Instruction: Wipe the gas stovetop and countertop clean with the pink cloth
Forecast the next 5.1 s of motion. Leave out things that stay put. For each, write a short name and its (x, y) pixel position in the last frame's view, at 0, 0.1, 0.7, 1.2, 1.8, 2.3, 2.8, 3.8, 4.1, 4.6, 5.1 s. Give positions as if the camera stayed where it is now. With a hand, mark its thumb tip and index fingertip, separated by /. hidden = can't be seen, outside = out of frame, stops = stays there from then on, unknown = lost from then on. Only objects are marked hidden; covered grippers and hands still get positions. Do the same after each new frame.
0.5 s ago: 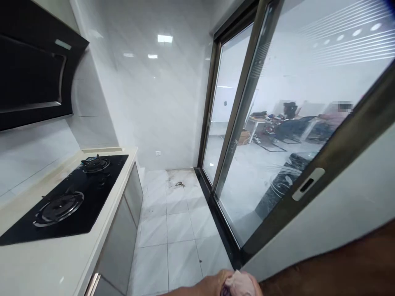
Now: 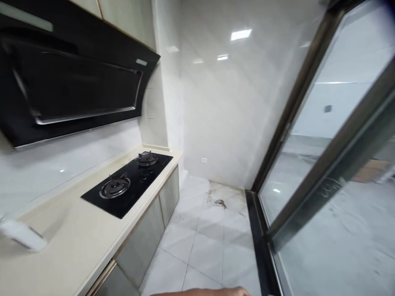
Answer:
pink cloth: hidden hidden (179, 195) (170, 173) (166, 163) (162, 163) (160, 169) (132, 204) (127, 210) (141, 196) (141, 199)

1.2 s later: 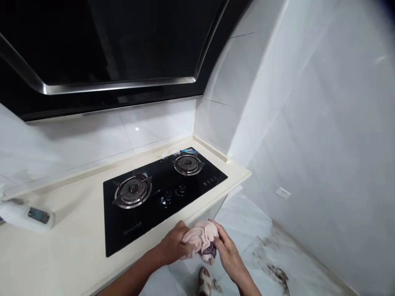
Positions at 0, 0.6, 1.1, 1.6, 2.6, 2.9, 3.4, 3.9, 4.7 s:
pink cloth: (201, 239) (205, 203) (195, 205) (183, 226) (133, 232) (127, 234) (151, 225) (148, 230) (149, 224)
left hand: (195, 247)/(194, 244) (189, 208)/(185, 199) (185, 208)/(178, 206) (179, 211)/(178, 208) (119, 245)/(113, 234) (113, 237)/(105, 230) (149, 237)/(146, 229) (125, 248)/(125, 245) (137, 227)/(135, 217)
right hand: (214, 235)/(210, 221) (216, 193)/(210, 189) (204, 189)/(200, 189) (193, 198)/(180, 207) (138, 238)/(132, 230) (119, 237)/(118, 224) (161, 230)/(157, 214) (145, 233)/(147, 228) (146, 224)/(146, 215)

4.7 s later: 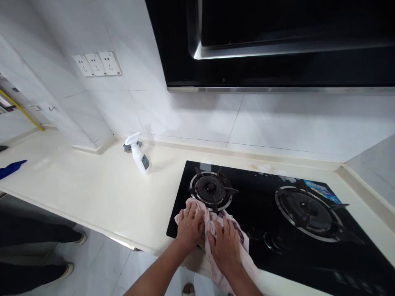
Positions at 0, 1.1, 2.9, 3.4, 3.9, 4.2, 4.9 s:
pink cloth: (213, 234) (237, 254) hidden (265, 219) (282, 225) (272, 233) (273, 221)
left hand: (199, 224)/(202, 212) (214, 251)/(221, 237) (213, 242)/(216, 230) (216, 247)/(216, 232) stops
right hand: (210, 233)/(213, 221) (237, 260)/(236, 242) unknown

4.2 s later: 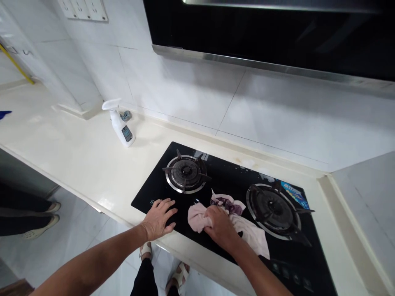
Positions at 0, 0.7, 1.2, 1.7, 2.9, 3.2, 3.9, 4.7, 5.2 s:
pink cloth: (227, 220) (232, 211) (247, 217) (247, 218) (324, 261) (321, 233) outside (248, 278) (194, 253)
left hand: (174, 223)/(178, 211) (175, 223)/(178, 211) (173, 221)/(178, 210) (173, 220)/(177, 209) (174, 216)/(177, 206) (173, 216)/(176, 206) (175, 215)/(177, 204) (175, 216)/(178, 206) (175, 220)/(179, 210)
right hand: (209, 222)/(207, 218) (222, 199)/(223, 192) (241, 201)/(242, 201) (248, 208)/(252, 204) (312, 257)/(316, 251) (318, 234)/(321, 229) outside unknown

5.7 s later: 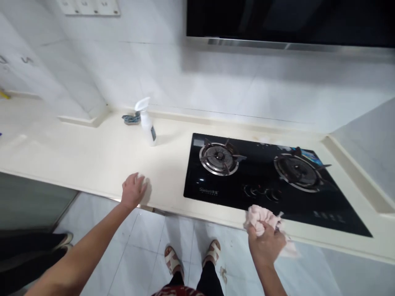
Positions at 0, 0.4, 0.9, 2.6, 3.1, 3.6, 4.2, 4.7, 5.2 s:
pink cloth: (264, 224) (163, 213) (201, 222) (164, 179) (167, 174) (174, 143) (127, 176) (133, 183) (148, 151)
white spray bottle: (147, 124) (147, 124) (147, 124) (147, 124) (146, 126) (122, 121) stops
left hand: (144, 184)/(144, 178) (140, 184)/(138, 179) (138, 187)/(139, 181) (138, 182)/(136, 171) (151, 140)/(146, 133) (128, 142)/(120, 135) (118, 186)/(120, 173) (136, 193)/(136, 178) (151, 153)/(152, 146)
right hand: (251, 223)/(260, 223) (158, 221)/(158, 218) (204, 232)/(203, 230) (161, 192)/(160, 182) (165, 185)/(164, 175) (169, 137)/(172, 134) (120, 192)/(112, 178) (175, 186)/(176, 172) (178, 187)/(179, 174)

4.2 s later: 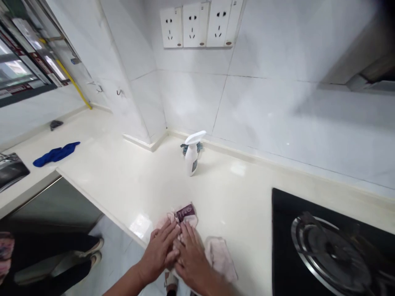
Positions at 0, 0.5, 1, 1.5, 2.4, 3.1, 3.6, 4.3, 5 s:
pink cloth: (188, 234) (192, 243) (211, 196) (146, 228) outside (165, 252) outside (249, 282) (226, 264)
left hand: (179, 249)/(181, 228) (196, 263)/(196, 235) (216, 201)/(216, 190) (138, 233)/(140, 221) outside (170, 278)/(174, 266) outside outside/(234, 265) (199, 251)/(198, 236)
right hand: (178, 255)/(172, 232) (259, 281)/(267, 263) (262, 282)/(266, 261) (259, 281)/(265, 263) (264, 288)/(267, 268) (264, 285)/(267, 267) (266, 287)/(266, 268) outside (222, 283)/(223, 261)

